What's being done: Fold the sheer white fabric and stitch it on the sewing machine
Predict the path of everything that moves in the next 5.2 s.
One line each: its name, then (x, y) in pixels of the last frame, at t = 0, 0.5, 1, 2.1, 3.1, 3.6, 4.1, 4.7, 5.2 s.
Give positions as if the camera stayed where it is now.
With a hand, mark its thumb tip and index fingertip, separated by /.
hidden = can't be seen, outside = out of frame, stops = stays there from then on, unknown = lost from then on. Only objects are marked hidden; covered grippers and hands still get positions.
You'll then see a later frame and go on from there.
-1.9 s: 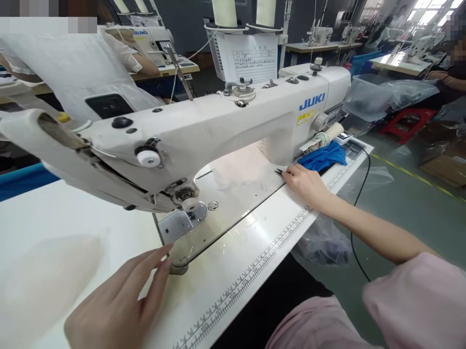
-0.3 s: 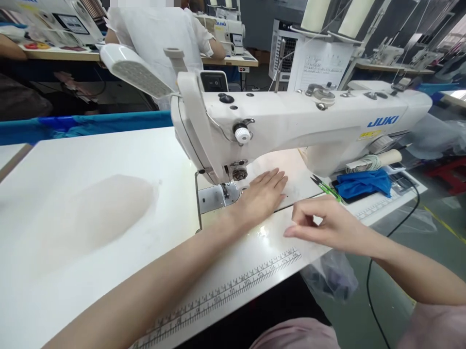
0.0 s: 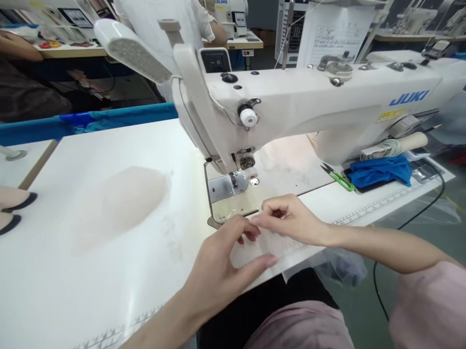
sheer white fabric piece: (258, 247) (243, 235) (237, 240) (243, 250) (238, 230) stops
left hand: (269, 247)/(255, 243) (228, 227)/(238, 242) (224, 237)/(232, 251) (233, 221)/(219, 224) (225, 210)/(223, 215) (224, 211)/(222, 216) (224, 211)/(223, 215) (226, 213)/(221, 217) (225, 217)/(234, 209)
right hand: (251, 224)/(277, 229) (233, 208)/(237, 222) (235, 216)/(243, 227) (233, 225)/(235, 223) (236, 210)/(233, 207) (237, 208)/(233, 208) (236, 208)/(233, 210) (234, 207)/(228, 210) (237, 224)/(236, 223)

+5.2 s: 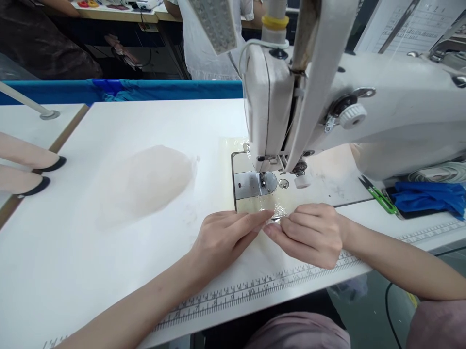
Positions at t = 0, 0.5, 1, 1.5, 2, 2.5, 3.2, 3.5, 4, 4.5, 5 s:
sheer white fabric piece: (271, 242) (273, 245) (267, 233) (270, 226) (270, 219) (268, 212) (269, 209) (269, 205) (269, 208) (273, 206) (269, 195)
left hand: (260, 222)/(271, 214) (264, 225)/(270, 220) (258, 214)/(255, 210) (264, 217)/(272, 207) (264, 214)/(270, 198) (266, 210)/(271, 191) (265, 209)/(269, 191) (265, 207)/(267, 190) (254, 231)/(259, 233) (265, 218)/(261, 227) (264, 202)/(257, 215)
right hand: (273, 232)/(271, 231) (275, 235)/(275, 235) (268, 200)/(264, 205) (270, 189)/(269, 191) (272, 197)/(271, 190) (273, 191)/(273, 185) (274, 190)/(272, 180) (280, 188)/(274, 184) (293, 222)/(297, 229) (292, 212)/(294, 219) (288, 192)/(276, 190)

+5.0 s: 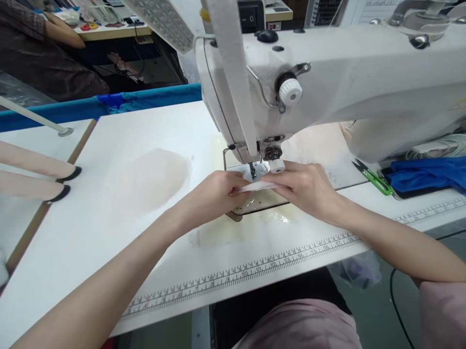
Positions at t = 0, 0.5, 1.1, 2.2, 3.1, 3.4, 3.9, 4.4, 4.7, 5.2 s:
sheer white fabric piece: (255, 184) (256, 195) (254, 191) (255, 180) (256, 179) (255, 183) (254, 185) (253, 180) (253, 178) (252, 175)
left hand: (251, 192)/(246, 204) (252, 212)/(260, 207) (249, 209)/(264, 198) (252, 184)/(254, 186) (255, 180)/(253, 184) (251, 185)/(255, 188) (248, 201)/(261, 190) (248, 194)/(258, 185) (247, 193)/(257, 185) (245, 191)/(257, 183)
right hand: (271, 180)/(261, 180) (272, 200)/(273, 210) (269, 196)/(267, 204) (264, 176)/(264, 176) (259, 175)/(266, 175) (258, 178)/(264, 178) (271, 190)/(266, 197) (271, 183)/(265, 192) (268, 185)/(261, 189) (269, 183)/(260, 187)

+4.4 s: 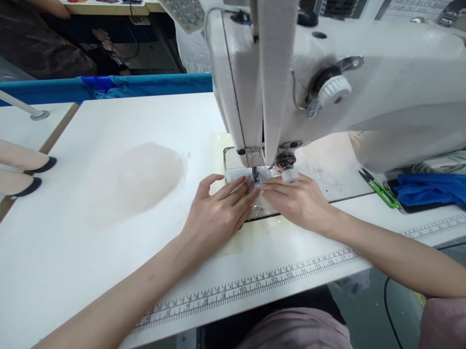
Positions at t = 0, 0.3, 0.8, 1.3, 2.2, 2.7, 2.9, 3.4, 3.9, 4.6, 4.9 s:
left hand: (250, 201)/(262, 191) (249, 200)/(262, 191) (248, 197)/(261, 189) (248, 193)/(262, 186) (250, 193)/(254, 180) (251, 194)/(253, 179) (250, 194)/(252, 179) (250, 199)/(243, 199) (249, 196)/(261, 188) (258, 209)/(262, 190) (258, 209)/(261, 189)
right hand: (276, 191)/(268, 199) (273, 192)/(264, 195) (274, 190)/(263, 193) (273, 188)/(263, 188) (273, 187)/(263, 184) (275, 184)/(268, 186) (276, 184)/(269, 187) (281, 187)/(264, 187) (280, 195)/(267, 200) (272, 191)/(265, 183) (271, 191)/(266, 185)

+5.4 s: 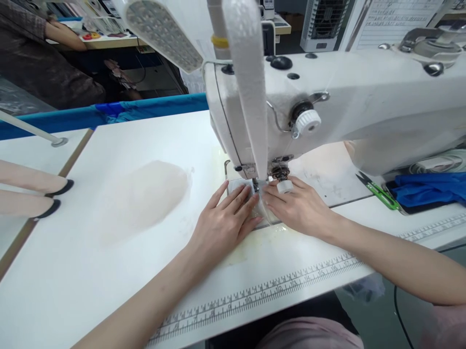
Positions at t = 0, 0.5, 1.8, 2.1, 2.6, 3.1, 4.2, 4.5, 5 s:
sheer white fabric piece: (258, 199) (259, 203) (258, 202) (256, 198) (255, 196) (255, 194) (222, 224) (244, 210) (257, 212)
left hand: (260, 217)/(260, 197) (256, 222)/(258, 217) (251, 221)/(260, 208) (253, 218)/(257, 204) (256, 216)/(257, 201) (259, 216)/(255, 199) (275, 274)/(265, 261) (246, 210)/(236, 205) (245, 211)/(243, 214)
right hand: (273, 200)/(267, 201) (267, 220)/(268, 208) (269, 205)/(263, 205) (270, 205)/(261, 202) (269, 206)/(260, 201) (262, 208)/(261, 196) (262, 235)/(247, 230) (288, 211)/(281, 228) (268, 216)/(265, 211)

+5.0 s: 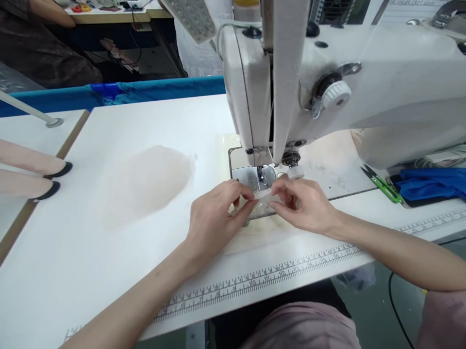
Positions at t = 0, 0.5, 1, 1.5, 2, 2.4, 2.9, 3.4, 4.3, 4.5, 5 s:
sheer white fabric piece: (262, 199) (262, 212) (262, 212) (263, 212) (263, 215) (264, 222) (276, 230) (271, 214) (268, 205) stops
left hand: (250, 197)/(249, 201) (261, 203)/(253, 205) (252, 202)/(251, 214) (252, 203)/(252, 215) (254, 207)/(255, 215) (257, 207)/(262, 205) (269, 217)/(270, 225) (263, 211)/(272, 205) (265, 209)/(271, 192) stops
right hand: (273, 204)/(270, 198) (271, 201)/(267, 205) (277, 205)/(268, 201) (278, 206)/(268, 204) (275, 203)/(266, 205) (281, 213)/(270, 220) (277, 207)/(279, 214) (269, 187)/(270, 188) (273, 192)/(271, 183) (270, 191)/(271, 181) (271, 190)/(270, 179)

